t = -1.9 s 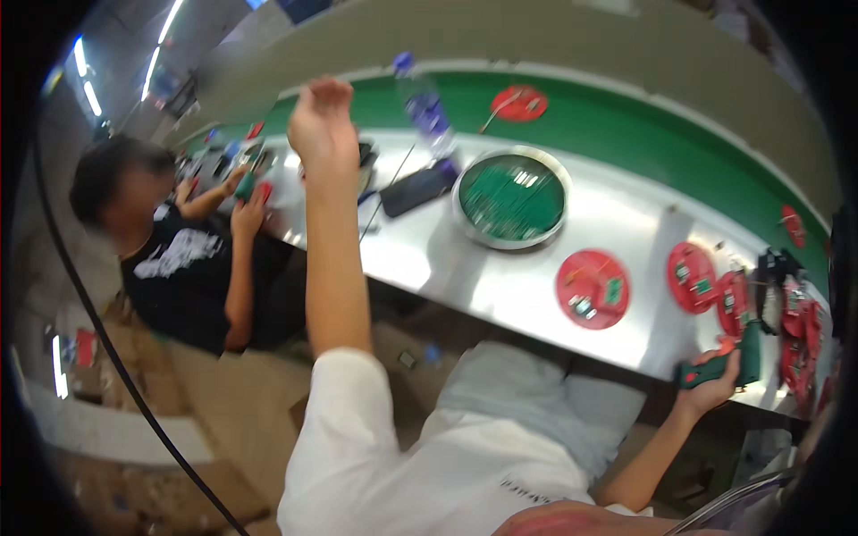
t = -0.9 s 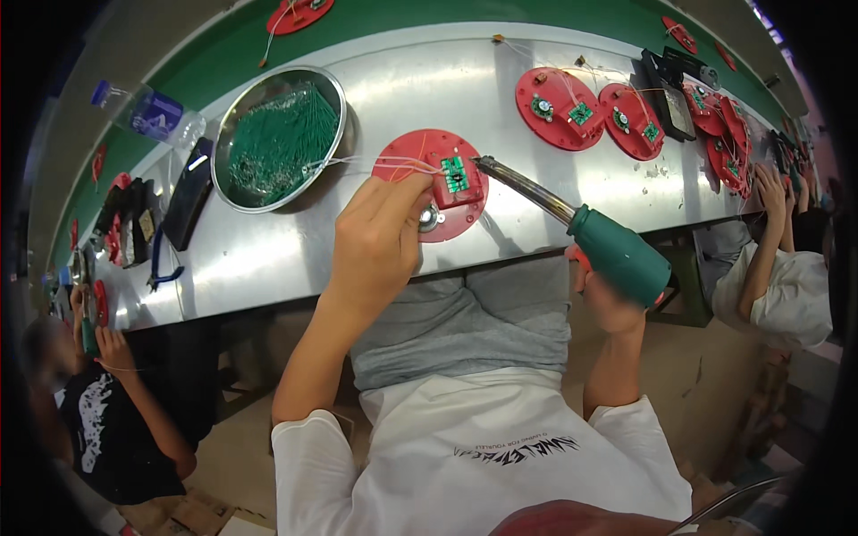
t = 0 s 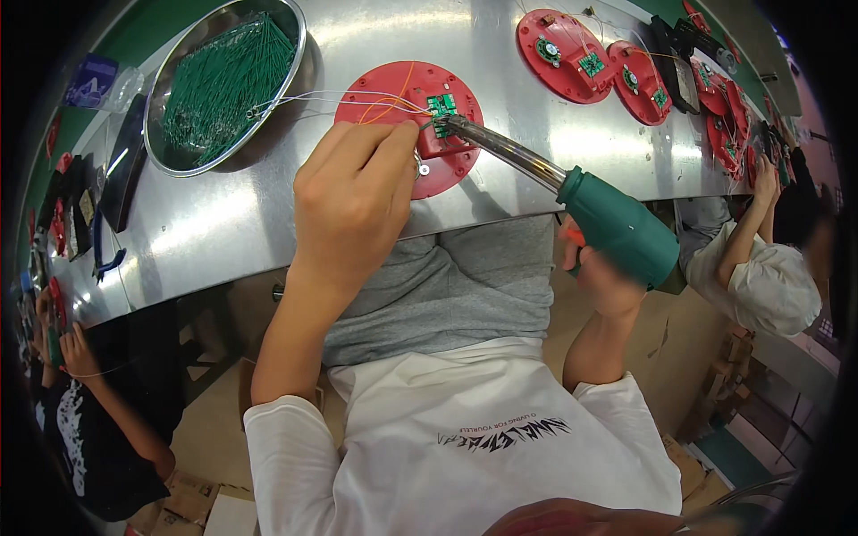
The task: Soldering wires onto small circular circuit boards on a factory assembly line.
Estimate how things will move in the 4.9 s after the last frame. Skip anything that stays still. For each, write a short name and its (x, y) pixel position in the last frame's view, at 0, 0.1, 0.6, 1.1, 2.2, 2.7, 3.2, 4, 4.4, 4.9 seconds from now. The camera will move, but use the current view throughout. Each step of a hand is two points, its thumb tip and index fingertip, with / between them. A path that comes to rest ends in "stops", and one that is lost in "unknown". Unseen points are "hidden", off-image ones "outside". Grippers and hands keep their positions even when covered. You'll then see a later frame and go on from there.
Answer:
green soldering gun: (603, 217) (602, 218) (624, 214) (630, 222) (616, 223) (614, 226) (655, 211) (679, 141) (684, 159) (682, 180)
red disc with circuit board: (410, 129) (410, 129) (410, 129) (410, 129) (410, 129) (410, 129) (410, 129) (410, 129) (462, 116) hidden
left hand: (406, 152)/(413, 129) (406, 152)/(413, 129) (404, 154)/(413, 128) (405, 151)/(417, 126) (402, 157)/(414, 126) (404, 157)/(416, 126) (403, 158)/(420, 126) (399, 148)/(409, 130) (434, 147)/(446, 77) outside
right hand: (585, 257)/(574, 217) (584, 255)/(574, 217) (600, 248)/(590, 191) (601, 260)/(595, 205) (597, 259)/(585, 207) (588, 264)/(593, 203) (639, 252)/(622, 188) (675, 148)/(647, 129) (681, 162)/(656, 140) (671, 175)/(655, 153)

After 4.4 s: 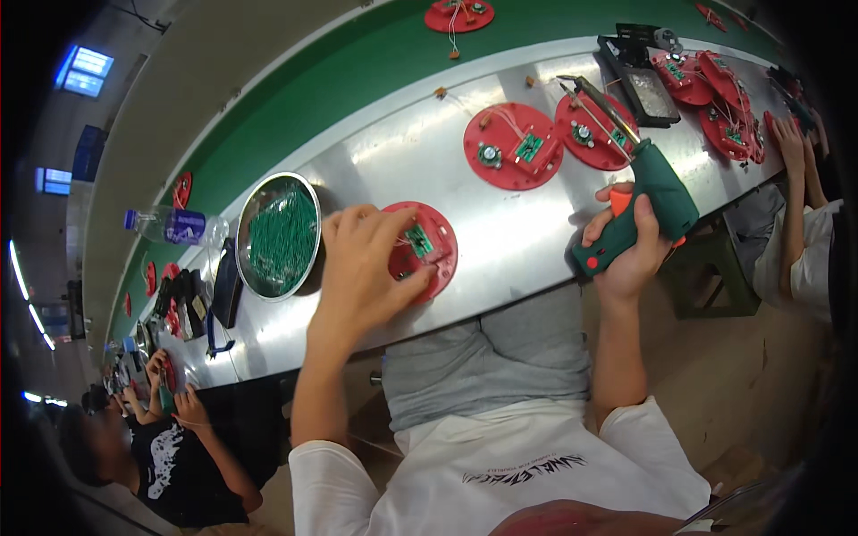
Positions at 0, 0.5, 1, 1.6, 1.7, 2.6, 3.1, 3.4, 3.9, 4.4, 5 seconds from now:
green soldering gun: (654, 190) (666, 210) (666, 206) (669, 182) (672, 181) (661, 181) (661, 180) (664, 178) (628, 245) (566, 267) (566, 258)
red disc with circuit board: (413, 251) (368, 26) (368, 26) (368, 26) (368, 26) (368, 26) (368, 26) (368, 26) hidden hidden hidden
red disc with circuit board: (459, 15) (487, 8) (473, 10) (425, 210) (421, 218) stops
thin green wire: hidden hidden hidden hidden hidden hidden hidden hidden (381, 238) (415, 223) (417, 223)
left hand: (422, 266)/(411, 215) outside/(451, 7) outside/(458, 5) (420, 185)/(408, 183) (416, 208)/(408, 202) (273, 200)/(274, 198) (274, 213)/(273, 208) (300, 213)/(300, 214) (371, 246)/(369, 238) (411, 236)/(409, 233) (412, 232)/(410, 227)
right hand: (649, 196)/(621, 184) (649, 213)/(630, 195) (653, 209)/(631, 194) (661, 178)/(630, 164) (663, 182)/(631, 170) (652, 184)/(629, 178) (653, 184)/(632, 178) (654, 179)/(632, 175) (603, 269)/(593, 226) (544, 305)/(547, 276) (546, 295)/(546, 270)

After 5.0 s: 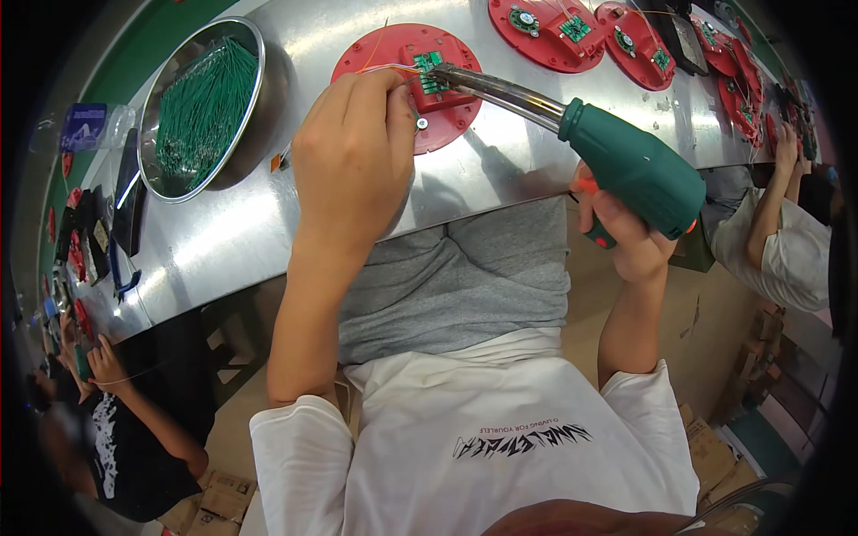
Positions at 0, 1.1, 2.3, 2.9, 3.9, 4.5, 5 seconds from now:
green soldering gun: (619, 161) (663, 135) (641, 144) (682, 114) (685, 130) (681, 147) (685, 124)
red disc with circuit board: (408, 87) (408, 87) (408, 87) (408, 87) outside hidden hidden
red disc with circuit board: hidden hidden hidden hidden hidden outside (393, 52)
left hand: (400, 93)/(398, 85) (399, 93)/(398, 83) (401, 101)/(408, 82) (398, 99)/(402, 77) outside outside (367, 30)/outside
right hand: (588, 201)/(590, 169) (645, 167)/(624, 124) (621, 187)/(602, 130) (681, 129)/(644, 107) (672, 125)/(655, 109) (665, 134)/(652, 118) (669, 113)/(648, 100)

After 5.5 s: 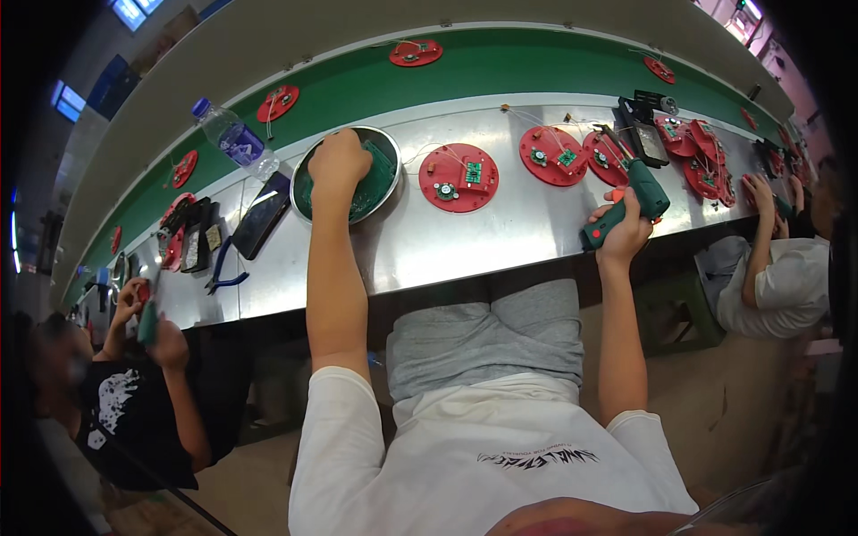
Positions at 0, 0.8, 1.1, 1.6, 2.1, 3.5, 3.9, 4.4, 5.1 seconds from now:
green soldering gun: (641, 192) (641, 189) (639, 188) (639, 189) (641, 191) (585, 221) (581, 212) (589, 203) (583, 214)
thin green wire: hidden (356, 144) (353, 138) (349, 135) (369, 156) (464, 174) stops
left hand: (358, 148)/(349, 145) (349, 142)/(349, 139) (346, 137)/(344, 132) (346, 131)/(349, 129) (367, 154)/(367, 147) (456, 182)/(457, 177) (458, 182)/(458, 177) stops
right hand: (632, 189)/(619, 190) (631, 186)/(619, 188) (629, 187)/(618, 188) (627, 188)/(616, 187) (630, 192)/(620, 187) (567, 250)/(563, 231) (565, 243)/(564, 222) (579, 228)/(567, 211) (569, 238)/(562, 217)

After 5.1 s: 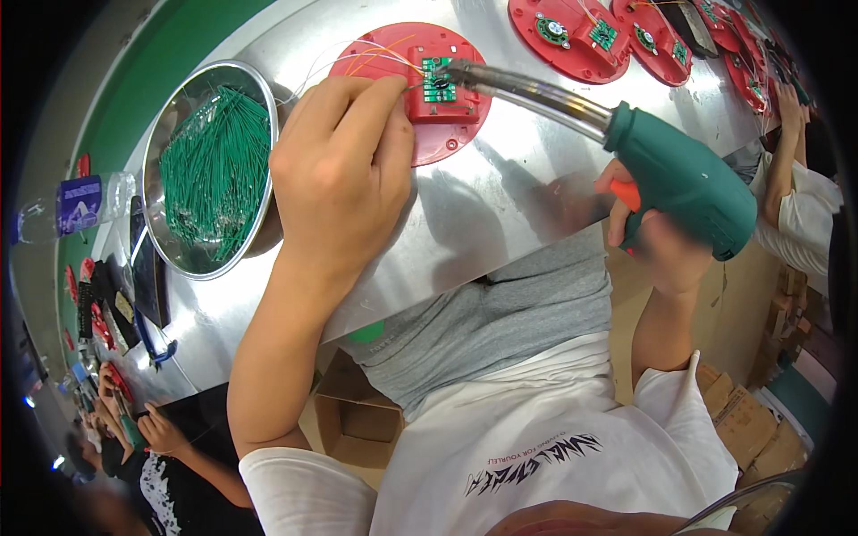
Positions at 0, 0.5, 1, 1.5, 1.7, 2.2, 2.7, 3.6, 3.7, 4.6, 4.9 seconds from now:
green soldering gun: (668, 172) (657, 171) (644, 170) (642, 158) (663, 155) (707, 101) (708, 108) (703, 162) (705, 169) (718, 133) (719, 122)
red disc with circuit board: hidden hidden hidden hidden hidden hidden hidden outside outside (423, 114) (451, 110)
left hand: (393, 108)/(401, 87) (352, 92)/(368, 54) (398, 110)/(399, 97) (403, 99)/(405, 88) (407, 103)/(406, 91) (410, 102)/(412, 91) (398, 107)/(397, 97) outside outside (412, 67)/(390, 76) (255, 68)/(254, 55)
right hand: (643, 217)/(622, 165) (637, 214)/(620, 145) (611, 217)/(617, 174) (620, 211)/(614, 171) (640, 195)/(633, 154) (705, 119)/(666, 88) (701, 119)/(674, 90) (688, 161)/(673, 118) (686, 168)/(672, 128) (703, 126)/(680, 104) (702, 117)/(681, 97)

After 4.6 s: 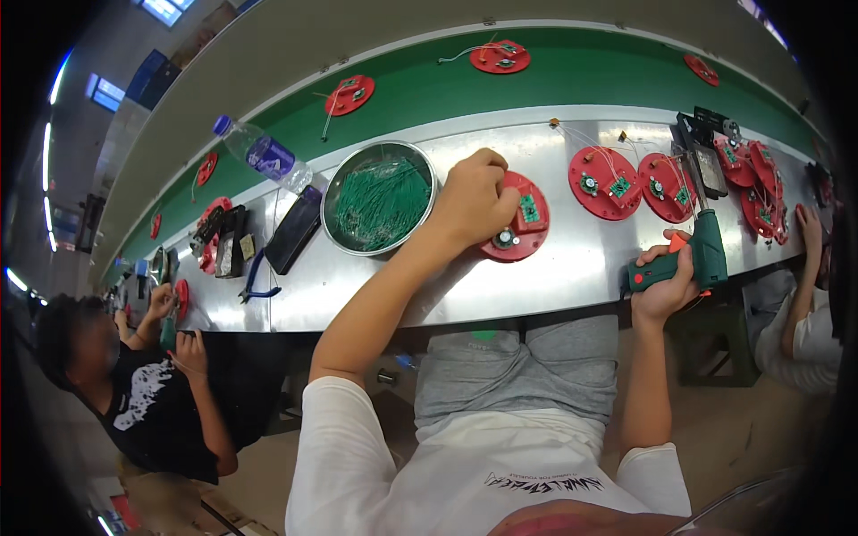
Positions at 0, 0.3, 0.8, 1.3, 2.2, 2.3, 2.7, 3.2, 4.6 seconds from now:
green soldering gun: (701, 251) (705, 243) (708, 240) (703, 237) (702, 229) (699, 227) (655, 275) (635, 297) (680, 259)
thin green wire: hidden hidden hidden (389, 158) (520, 209) (527, 206) (520, 212) (521, 220) (519, 220)
left hand: (511, 190)/(499, 191) (435, 158)/(435, 150) (398, 160)/(399, 154) (385, 138)/(390, 138) (517, 207)/(520, 200) (522, 208)/(521, 201) (516, 222)/(509, 220) stops
right hand: (688, 246)/(675, 232) (691, 241)/(680, 228) (692, 236)/(682, 226) (690, 233)/(682, 224) (689, 231)/(675, 219) (688, 230)/(676, 218) (636, 291)/(635, 280) (611, 318)/(615, 301) (668, 279)/(660, 244)

